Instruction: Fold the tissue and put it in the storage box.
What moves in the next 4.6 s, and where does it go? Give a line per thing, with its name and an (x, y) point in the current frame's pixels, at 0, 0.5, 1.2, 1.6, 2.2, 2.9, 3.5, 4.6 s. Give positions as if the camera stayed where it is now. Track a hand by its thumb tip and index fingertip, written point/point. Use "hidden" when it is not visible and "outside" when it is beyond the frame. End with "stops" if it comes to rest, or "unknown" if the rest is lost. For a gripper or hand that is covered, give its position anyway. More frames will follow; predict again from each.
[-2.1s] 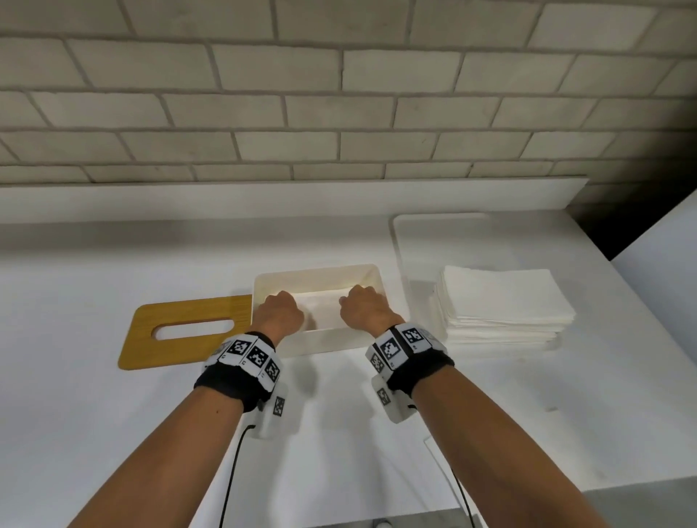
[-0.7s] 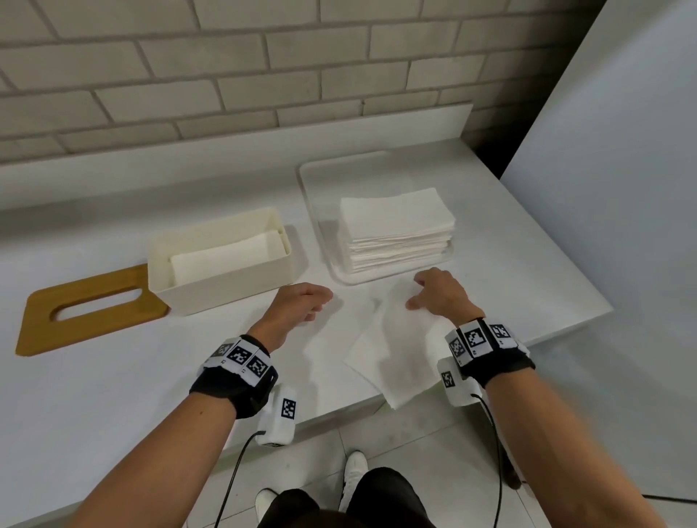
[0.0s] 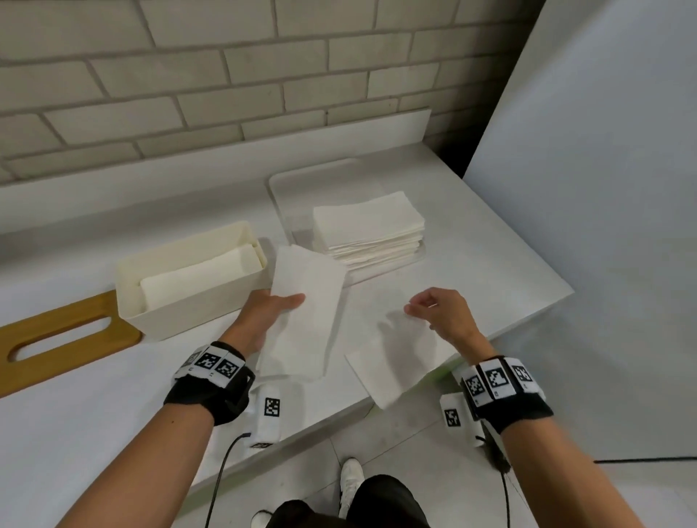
folded white tissue: (302, 312) (300, 316) (264, 320) (222, 320) (166, 288) (180, 306) stops
folded white tissue: (396, 358) (394, 375) (230, 366) (144, 348) (88, 315) (65, 341) (67, 335) (69, 327)
left hand: (306, 298)/(300, 294) (303, 301)/(302, 295) (263, 299)/(269, 296) (202, 277)/(239, 282) (159, 277)/(170, 263) (181, 314)/(165, 293) (185, 324)/(180, 306) (188, 314)/(177, 294)
right hand: (405, 306)/(409, 305) (421, 350)/(464, 351) (340, 287)/(339, 278) (241, 293)/(254, 296) (225, 295)/(218, 283) (202, 302)/(193, 295) (190, 315)/(184, 304) (180, 313)/(177, 298)

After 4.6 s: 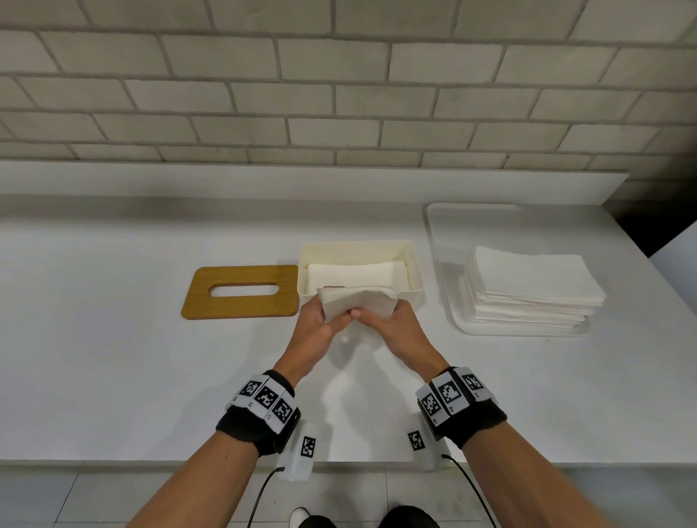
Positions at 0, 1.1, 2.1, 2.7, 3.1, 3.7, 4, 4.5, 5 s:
folded white tissue: (355, 302) (353, 333) (356, 319) (364, 268) (361, 278) (354, 277) stops
folded white tissue: (357, 304) (355, 336) (358, 323) (364, 269) (360, 279) hidden hidden hidden hidden
thick stack of white tissues: (536, 281) (536, 281) (536, 281) (536, 281) (536, 281) (531, 278) (530, 278) (536, 276) (547, 261)
left hand: (356, 310)/(349, 289) (319, 334)/(318, 317) (312, 317)/(315, 302) (323, 265)/(319, 262) (330, 278)/(323, 274) (489, 261)/(473, 271) (492, 271)/(476, 276) (522, 262)/(490, 266) (544, 248)/(530, 249)
right hand: (353, 307)/(352, 293) (389, 334)/(382, 325) (398, 315)/(390, 308) (411, 261)/(404, 241) (393, 263)/(387, 267) (579, 258)/(592, 260) (571, 273)/(583, 283) (573, 271)/(582, 281) (604, 253)/(593, 281)

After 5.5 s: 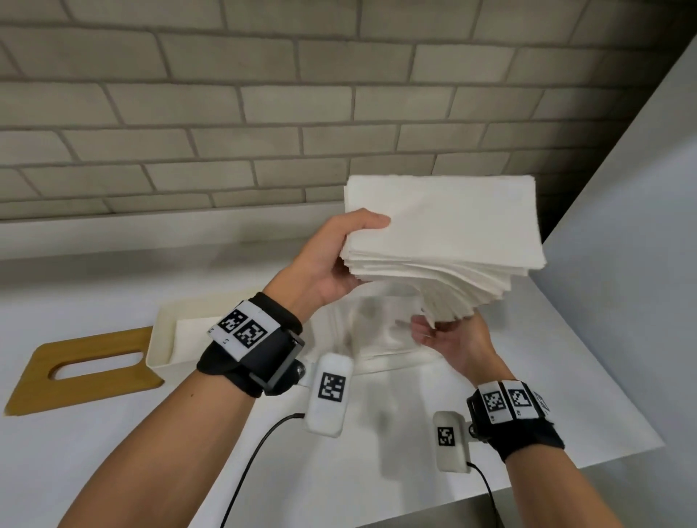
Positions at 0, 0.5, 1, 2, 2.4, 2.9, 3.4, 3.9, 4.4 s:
thick stack of white tissues: (443, 234) (258, 369) (183, 414) (194, 414) (195, 412) (190, 427) (192, 410) (193, 432) (197, 420)
left hand: (387, 228)/(386, 227) (212, 359)/(214, 359) (138, 457)/(136, 399) (147, 467)/(140, 385) (154, 460)/(135, 378) (137, 438)/(150, 392) (147, 444)/(149, 390) (149, 469)/(143, 406) unknown
right hand: (450, 296)/(429, 311) (348, 321)/(302, 346) (229, 431)/(235, 382) (234, 441)/(247, 383) (235, 442)/(255, 359) (228, 412)/(238, 385) (227, 432)/(235, 385) (229, 452)/(245, 399) (237, 437)/(242, 391)

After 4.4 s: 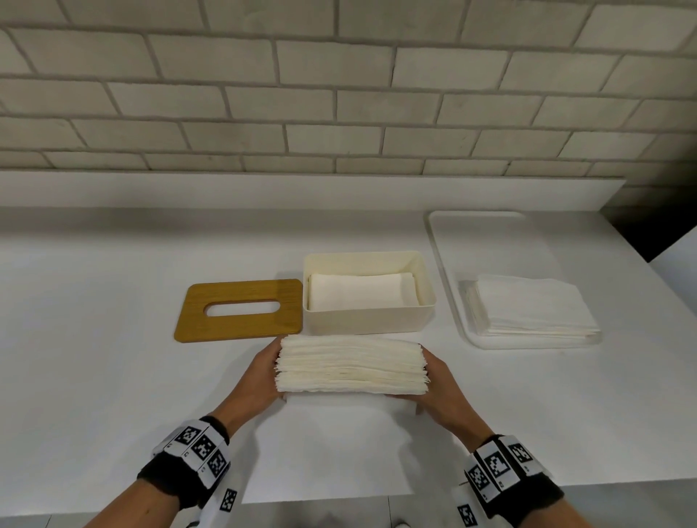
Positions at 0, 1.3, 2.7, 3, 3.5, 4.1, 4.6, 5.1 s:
thick stack of white tissues: (352, 367) (374, 285) (325, 284) stops
stack of white tissues: (534, 307) (534, 307) (520, 308) (518, 307) (533, 290) (491, 279) (358, 380) (343, 361)
right hand: (389, 388)/(392, 347) (421, 264)/(403, 243) (570, 301)/(572, 313) (571, 304)/(571, 311) (590, 285)/(568, 309) (546, 278)/(502, 290) (396, 380)/(385, 359) (385, 390)/(384, 346)

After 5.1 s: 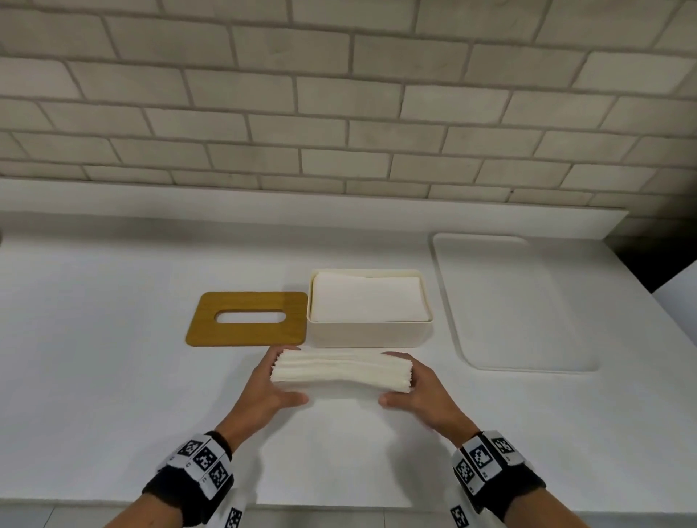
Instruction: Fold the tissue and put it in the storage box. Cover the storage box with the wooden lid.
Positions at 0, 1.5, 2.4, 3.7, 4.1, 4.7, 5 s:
stack of white tissues: (342, 372) (347, 368) (373, 285) (369, 294) stops
slotted wooden lid: (249, 318) (249, 318) (249, 318) (249, 318) (247, 317) (239, 316) (245, 249)
left hand: (309, 401)/(300, 356) (297, 366)/(303, 344) (339, 291)/(322, 290) (303, 262)/(309, 237) (212, 312)/(210, 307) (185, 330)/(188, 325) (190, 273)/(189, 258)
right hand: (380, 403)/(381, 360) (396, 385)/(384, 352) (410, 286)/(418, 292) (367, 266)/(359, 259) (266, 319)/(270, 313) (268, 307)/(279, 303) (301, 258)/(299, 243)

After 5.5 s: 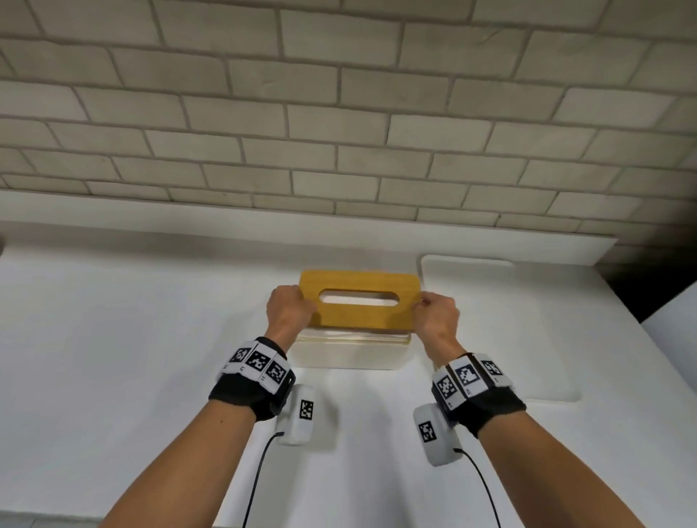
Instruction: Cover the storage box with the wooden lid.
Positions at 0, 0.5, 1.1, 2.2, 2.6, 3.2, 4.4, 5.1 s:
stack of white tissues: (357, 332) (357, 332) (332, 357) (329, 344) stops
slotted wooden lid: (359, 299) (349, 312) (332, 358) (329, 345) stops
cream storage box: (353, 340) (353, 340) (332, 381) (327, 376) stops
left hand: (307, 306)/(308, 309) (302, 301)/(290, 295) (279, 348)/(269, 339) (279, 328)/(273, 313) (287, 339)/(284, 320) (287, 339)/(286, 333) (290, 336)/(292, 321) (323, 338)/(321, 340)
right hand: (426, 306)/(413, 302) (404, 307)/(412, 297) (391, 346)/(393, 326) (371, 360)/(389, 317) (369, 369)/(388, 317) (370, 361)/(389, 317) (367, 329)/(366, 326) (347, 337)/(340, 336)

